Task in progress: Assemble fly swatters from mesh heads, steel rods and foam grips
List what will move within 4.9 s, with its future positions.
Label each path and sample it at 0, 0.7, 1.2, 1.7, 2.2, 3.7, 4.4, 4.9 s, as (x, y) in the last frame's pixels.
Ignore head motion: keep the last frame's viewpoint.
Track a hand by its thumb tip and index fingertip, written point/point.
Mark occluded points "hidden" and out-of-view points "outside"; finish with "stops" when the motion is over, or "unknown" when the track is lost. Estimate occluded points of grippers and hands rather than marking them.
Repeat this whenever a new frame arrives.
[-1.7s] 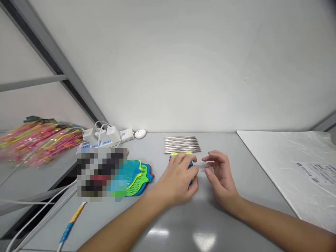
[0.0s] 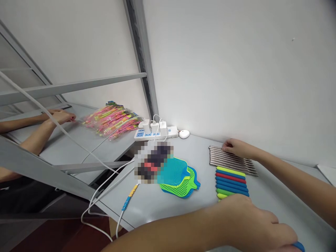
blue foam grip: (297, 246) (290, 249) (283, 235) (272, 238) (262, 236) (268, 216) (250, 202) (257, 207)
telescopic steel rod: (222, 148) (222, 148) (236, 155) (271, 172) (289, 187) (310, 228) (273, 214) (278, 218)
neon yellow foam grip: hidden hidden hidden outside hidden hidden (242, 217) (242, 217)
left hand: outside/(278, 238) outside/(272, 240) outside/(266, 228) outside/(259, 234) (260, 243)/(250, 236) (277, 225)/(256, 216) (230, 149)/(259, 169) (285, 203)/(278, 207)
right hand: (222, 148)/(224, 152) (227, 152)/(228, 156) (242, 155)/(243, 158) (282, 179)/(279, 178) (294, 192)/(288, 190) (290, 223)/(276, 214) (286, 221)/(281, 224) (289, 224)/(283, 221)

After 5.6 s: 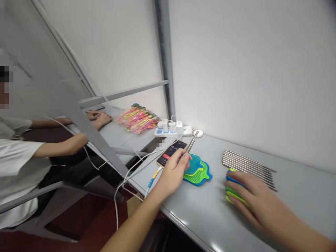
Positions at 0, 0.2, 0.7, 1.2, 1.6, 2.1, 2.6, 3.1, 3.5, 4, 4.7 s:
blue foam grip: (190, 188) (172, 186) (169, 188) (204, 205) (240, 222) (243, 225) (271, 226) (262, 197) outside (234, 178) (233, 172)
telescopic steel rod: (190, 145) (174, 158) (165, 166) (231, 185) (264, 212) (268, 215) (296, 214) (327, 189) (309, 219) (306, 188) (335, 204)
blue mesh swatter head: (193, 164) (186, 164) (189, 174) (248, 185) (327, 201) (330, 199) outside outside outside outside outside
left hand: (190, 154)/(192, 162) (173, 164)/(180, 170) (164, 173)/(173, 177) (227, 197)/(230, 208) (262, 221)/(258, 229) (270, 227)/(262, 233) (291, 213)/(299, 240) outside/(326, 206) (322, 224)/(331, 245) (267, 186)/(259, 189) (274, 189)/(260, 188)
right hand: (233, 197)/(225, 185) (191, 183)/(186, 168) (192, 185)/(185, 179) unknown

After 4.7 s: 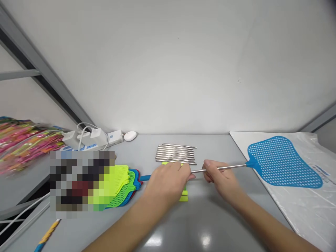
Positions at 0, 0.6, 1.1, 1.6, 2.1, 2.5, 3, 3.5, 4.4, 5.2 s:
blue foam grip: (158, 176) (156, 175) (152, 174) (129, 165) (129, 164) (100, 174) (99, 157) (100, 172) (155, 179) (143, 169)
telescopic steel rod: (218, 169) (243, 171) (245, 166) (243, 147) (237, 165) (216, 174) (215, 157) (219, 156) (245, 170) (242, 161)
blue mesh swatter head: (282, 162) outside (329, 154) (333, 123) (324, 150) (317, 170) outside (320, 138) hidden hidden
left hand: (189, 175)/(182, 179) (185, 173)/(179, 178) (190, 175)/(181, 179) (172, 162)/(158, 167) (195, 185)/(189, 174) (176, 164)/(174, 184) (158, 149)/(155, 168) (162, 153)/(159, 174) (177, 168)/(179, 189) (164, 160)/(164, 179)
right hand: (207, 160)/(216, 179) (206, 163)/(215, 183) (210, 160)/(223, 179) (248, 136)/(263, 155) (225, 152)/(231, 174) (215, 160)/(223, 184) (231, 143)/(240, 163) (243, 140)/(250, 160) (219, 160)/(226, 182) (225, 151)/(235, 173)

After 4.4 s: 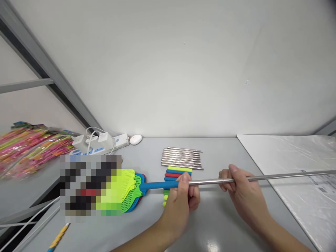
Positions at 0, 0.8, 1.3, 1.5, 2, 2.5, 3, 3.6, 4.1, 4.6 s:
blue foam grip: (162, 185) (149, 175) (154, 180) (154, 179) (173, 178) (190, 172) (192, 175) (198, 185) (177, 167) (184, 176)
telescopic steel rod: (257, 178) (254, 168) (255, 173) (258, 175) (270, 173) (265, 154) (260, 158) (255, 166) (231, 158) (218, 169)
blue mesh swatter head: hidden hidden hidden hidden hidden outside outside (335, 136) (318, 144) (271, 158)
left hand: (184, 174)/(187, 196) (170, 165)/(170, 185) (177, 168)/(178, 188) (177, 168)/(179, 188) (180, 165)/(183, 182) (186, 164)/(187, 169) (192, 167)/(191, 176) (204, 179)/(205, 182) (177, 161)/(177, 166) (187, 170)/(187, 174)
right hand: (228, 166)/(236, 190) (234, 156)/(246, 180) (229, 163)/(240, 186) (228, 164)/(238, 187) (224, 164)/(235, 184) (230, 153)/(243, 170) (258, 142)/(263, 160) (232, 156)/(215, 162) (274, 141)/(253, 139) (233, 155)/(214, 151)

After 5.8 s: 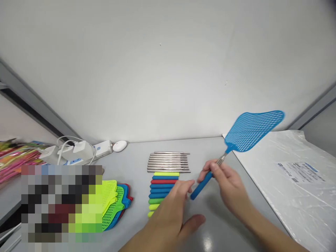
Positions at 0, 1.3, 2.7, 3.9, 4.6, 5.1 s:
blue foam grip: (202, 185) (235, 198) stops
telescopic steel rod: (220, 161) (223, 172) stops
blue mesh swatter head: (253, 130) (213, 151) stops
telescopic steel rod: (172, 153) (170, 151) (218, 245) outside outside outside
neon yellow foam grip: (152, 213) hidden (167, 231) (164, 246) (158, 246) (157, 251)
left hand: (197, 215)/(194, 181) (187, 212)/(177, 217) (164, 250)/(165, 232) outside outside outside/(172, 245)
right hand: (212, 163)/(204, 169) (189, 146)/(190, 149) (213, 206)/(214, 224) (201, 238)/outside (113, 235)/outside (117, 235)/outside

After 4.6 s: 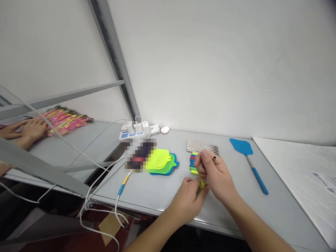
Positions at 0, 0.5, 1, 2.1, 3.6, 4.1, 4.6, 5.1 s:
telescopic steel rod: (209, 167) (207, 166) (211, 169) (215, 171) (235, 198) (226, 184) (223, 183) (213, 169)
neon yellow foam grip: (202, 184) (201, 187) (201, 188) (203, 186) (207, 192) (209, 178) (208, 178) (203, 167)
left hand: (207, 188)/(207, 191) (205, 189)/(209, 189) (203, 187)/(208, 188) (206, 187)/(208, 189) (194, 186)/(187, 198) (208, 166)/(208, 174) (201, 150)/(216, 177) (209, 153)/(202, 167)
right hand: (200, 151)/(196, 166) (197, 156)/(198, 172) (198, 159)/(200, 175) (201, 162)/(205, 178) (236, 191)/(240, 197) (227, 187)/(226, 197) (224, 188)/(231, 196) (214, 171)/(218, 176)

